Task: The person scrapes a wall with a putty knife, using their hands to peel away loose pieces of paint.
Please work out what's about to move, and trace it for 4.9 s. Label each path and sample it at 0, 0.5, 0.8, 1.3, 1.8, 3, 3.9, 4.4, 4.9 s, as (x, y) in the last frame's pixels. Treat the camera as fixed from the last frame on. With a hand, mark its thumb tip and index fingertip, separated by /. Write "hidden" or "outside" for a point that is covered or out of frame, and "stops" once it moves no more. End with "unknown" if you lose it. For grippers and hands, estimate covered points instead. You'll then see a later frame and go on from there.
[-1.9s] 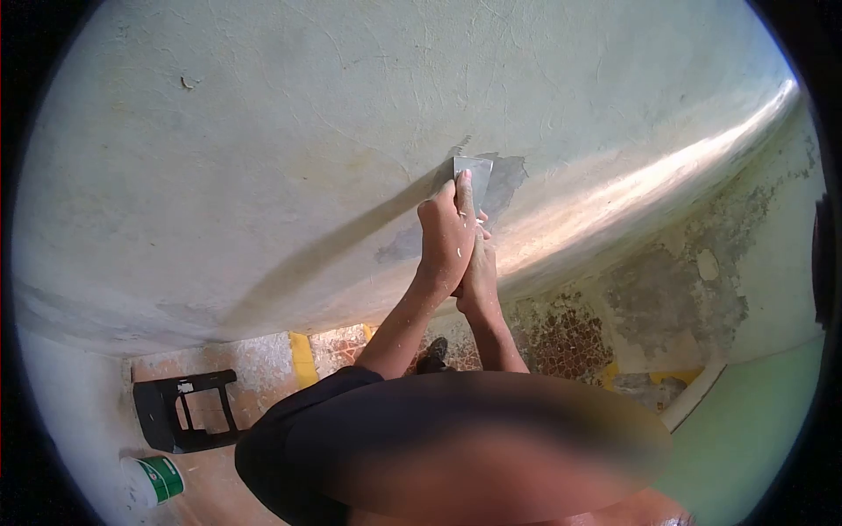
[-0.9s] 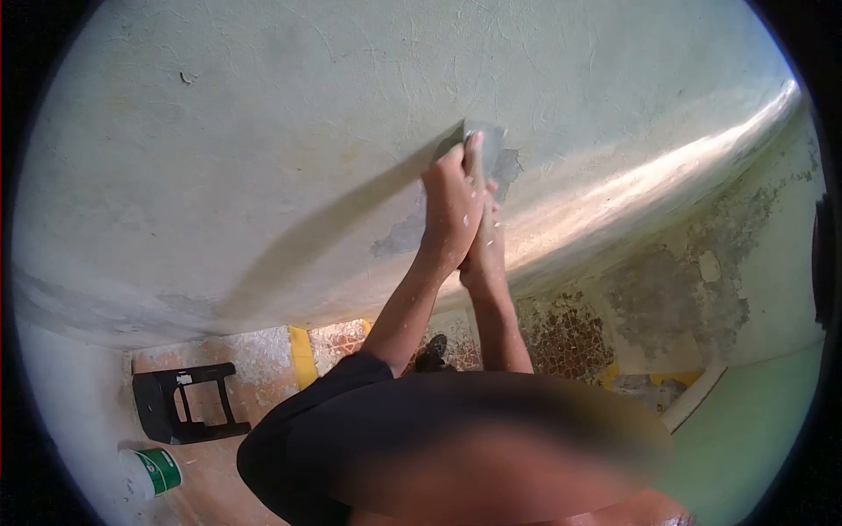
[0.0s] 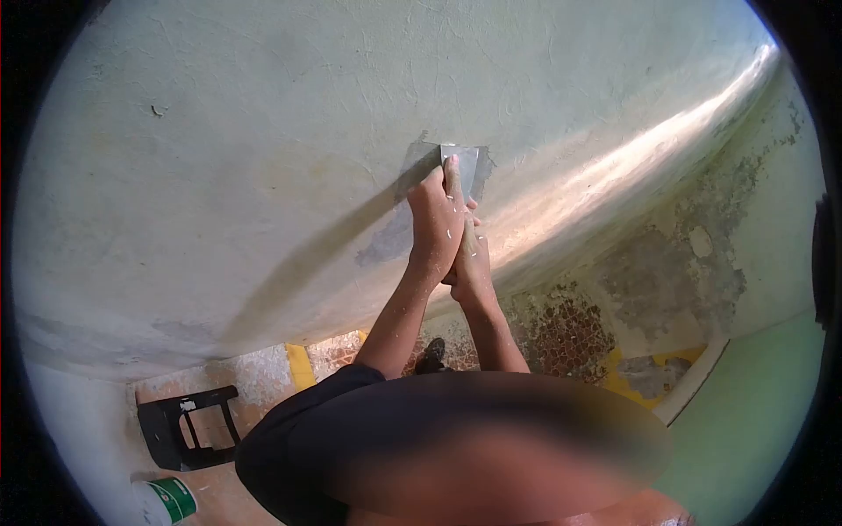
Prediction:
metal putty knife with yellow handle: (464, 181) (495, 149) (463, 176) (446, 182) (504, 123) (507, 124) (496, 124) (446, 201) (460, 181)
left hand: (454, 161)/(464, 187) (490, 123)/(491, 155) (454, 153)/(464, 178) (434, 156)/(445, 187) (497, 100)/(496, 132) (502, 96)/(500, 125) (489, 98)/(491, 134) (441, 176)/(453, 198) (456, 160)/(463, 190)
right hand: (464, 209)/(446, 216) (482, 185)/(462, 177) (468, 204)/(442, 207) (447, 209)/(423, 227) (502, 167)/(470, 161) (501, 160)/(475, 153) (490, 160)/(462, 154) (451, 222)/(433, 236) (459, 211)/(439, 224)

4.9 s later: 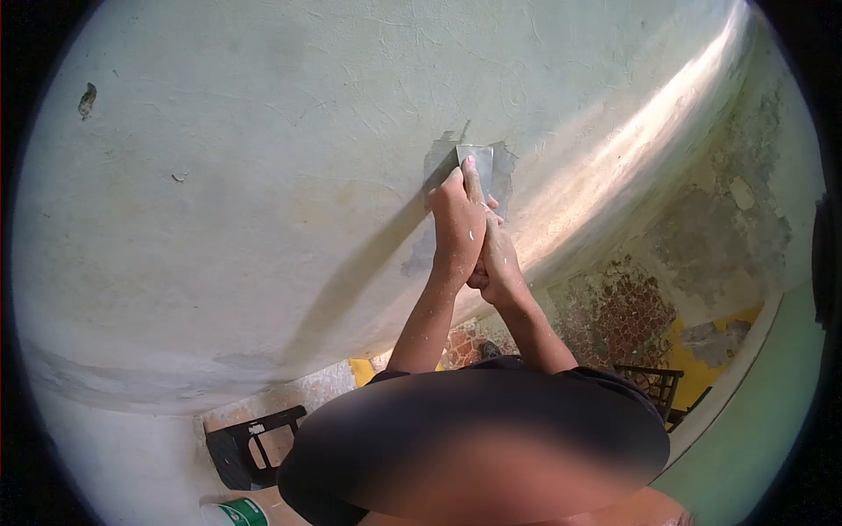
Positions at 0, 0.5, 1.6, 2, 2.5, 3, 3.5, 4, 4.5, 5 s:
metal putty knife with yellow handle: (482, 181) (524, 116) (487, 162) (482, 166) (489, 164) (501, 123) (482, 198) (513, 136) (489, 185) (496, 172)
left hand: (470, 163)/(485, 190) (516, 97)/(525, 130) (475, 138)/(493, 173) (470, 143)/(486, 178) (477, 143)/(492, 179) (489, 100)/(498, 140) (473, 178)/(484, 203) (508, 113)/(511, 147) (482, 160)/(491, 195) (487, 150)/(493, 186)
right hand: (487, 211)/(470, 226) (531, 151)/(499, 149) (495, 191)/(476, 188) (486, 194)/(466, 206) (496, 191)/(474, 193) (504, 156)/(473, 164) (487, 222)/(471, 241) (519, 166)/(485, 177) (497, 210)/(473, 222) (501, 201)/(470, 211)

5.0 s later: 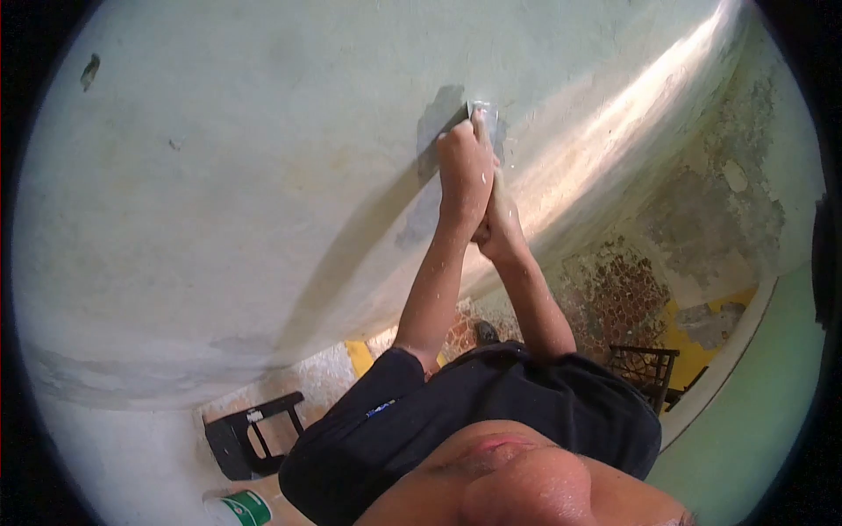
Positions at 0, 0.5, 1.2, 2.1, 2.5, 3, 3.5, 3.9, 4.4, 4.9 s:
metal putty knife with yellow handle: (488, 135) (471, 155) (489, 125) (465, 149) (450, 152) (480, 93) (449, 156) (466, 100) (451, 159) (448, 154)
left hand: (479, 113)/(485, 149) (460, 129)/(467, 158) (483, 103)/(487, 130) (455, 127)/(470, 154) (435, 128)/(456, 159) (470, 64)/(485, 98) (436, 134)/(456, 162) (455, 71)/(471, 106) (435, 134)/(456, 163) (431, 124)/(452, 155)
right hand: (493, 163)/(464, 174) (482, 178)/(453, 190) (502, 154)/(469, 168) (477, 174)/(454, 190) (457, 179)/(441, 203) (489, 121)/(463, 142) (458, 182)/(455, 219) (472, 129)/(453, 157) (457, 186)/(447, 216) (455, 184)/(437, 202)

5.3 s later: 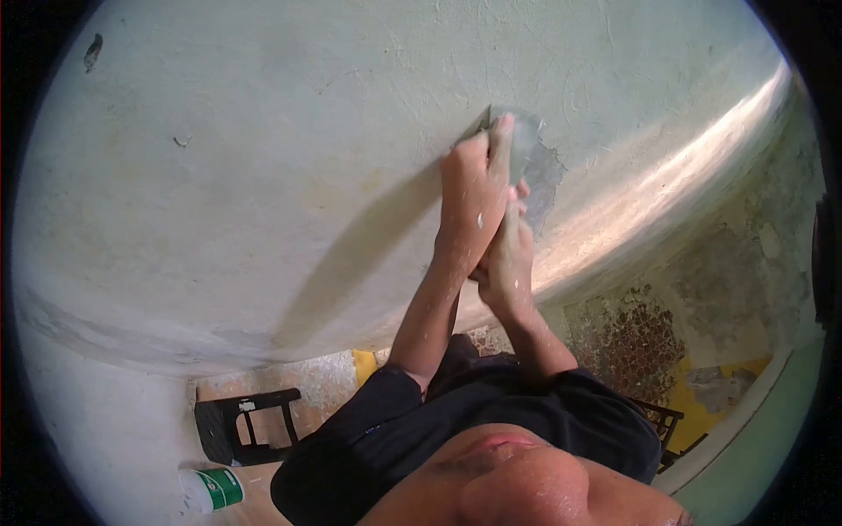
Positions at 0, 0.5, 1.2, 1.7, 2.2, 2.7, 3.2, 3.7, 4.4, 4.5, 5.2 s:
metal putty knife with yellow handle: (514, 155) (503, 195) (515, 163) (507, 192) (534, 196) (543, 191) (571, 157) (547, 214) (550, 213) (567, 202) (533, 254)
left hand: (504, 118)/(513, 168) (490, 163)/(504, 208) (504, 128)/(514, 176) (498, 162)/(511, 205) (535, 161)/(537, 200) (544, 169)/(544, 196) (572, 134)/(569, 161) (549, 201)/(546, 227) (552, 196)/(546, 220) (569, 188)/(560, 209) (534, 248)/(524, 265)
right hand: (514, 191)/(479, 215) (508, 227)/(479, 258) (519, 198)/(493, 232) (513, 223)/(489, 255) (532, 222)/(511, 247) (539, 219)/(519, 248) (564, 184)/(545, 212) (543, 240)/(526, 262) (544, 236)/(526, 247) (557, 229)/(539, 237) (536, 264)/(519, 291)

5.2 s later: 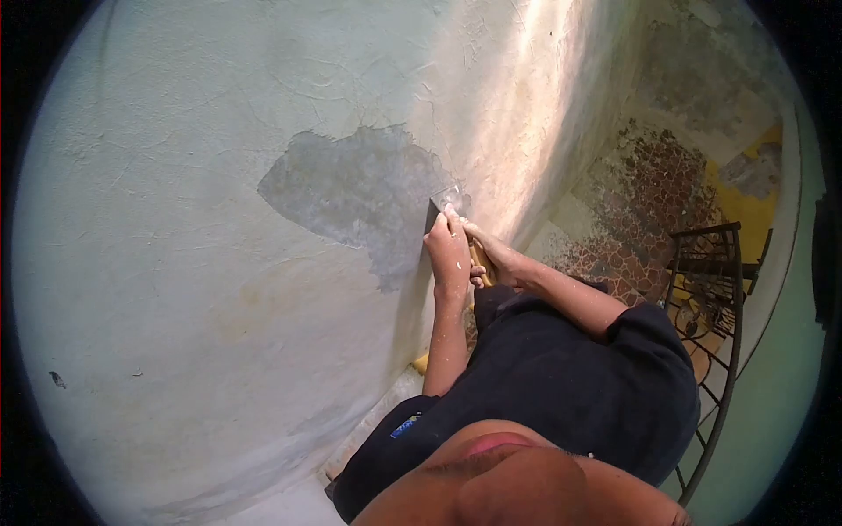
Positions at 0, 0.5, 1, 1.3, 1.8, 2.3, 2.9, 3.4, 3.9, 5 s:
metal putty knife with yellow handle: (455, 210) (447, 217) (482, 177) (479, 221) (450, 229) (461, 212) (438, 257) (462, 255) (411, 258) (396, 258)
left hand: (450, 207)/(456, 226) (443, 211)/(447, 228) (479, 174)/(482, 191) (480, 214)/(483, 228) (453, 224)/(456, 242) (465, 216)/(470, 235) (442, 259)/(444, 269) (425, 324)/(427, 325) (401, 301)/(409, 296) (377, 263)/(388, 267)
right hand: (467, 216)/(469, 253) (452, 219)/(466, 259) (488, 181)/(493, 217) (483, 218)/(500, 245) (457, 230)/(480, 260) (466, 221)/(479, 253) (446, 253)/(459, 286) (444, 261)/(453, 247) (425, 266)/(408, 240) (403, 262)/(424, 265)

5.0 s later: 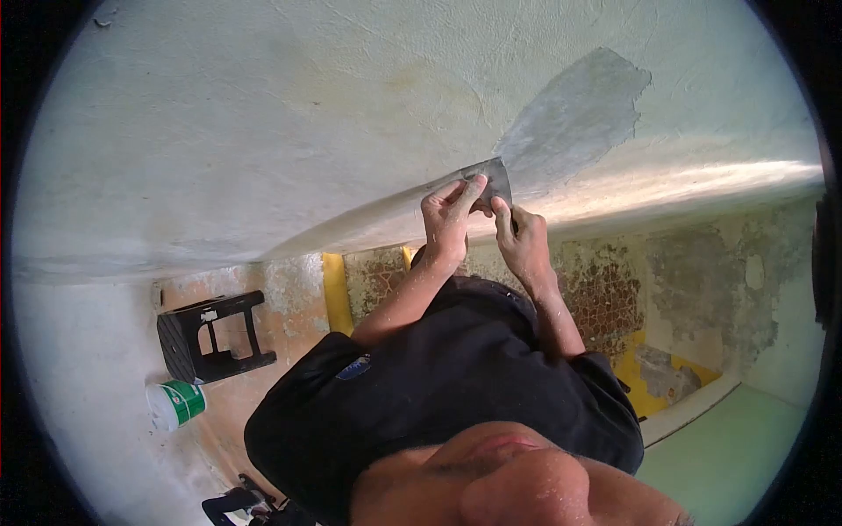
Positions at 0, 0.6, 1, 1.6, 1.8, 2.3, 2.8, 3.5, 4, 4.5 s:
metal putty knife with yellow handle: (493, 191) (503, 189) (511, 287) (475, 270) (481, 234) (484, 203) (482, 199) (484, 198) (468, 200) (458, 206)
left hand: (480, 178)/(482, 191) (485, 181)/(489, 192) (400, 314)/(402, 305) (450, 258)/(465, 245) (463, 223)/(469, 220) (463, 193)/(466, 192) (462, 188)/(467, 188) (465, 190)/(469, 193) (451, 195)/(455, 195) (441, 201)/(445, 201)
right hand: (496, 201)/(499, 217) (511, 207)/(510, 216) (508, 307)/(521, 276) (478, 297)/(471, 302) (484, 256)/(483, 274) (485, 221)/(494, 247) (485, 217)/(492, 232) (489, 216)/(496, 223) (474, 215)/(484, 226) (462, 220)/(469, 226)

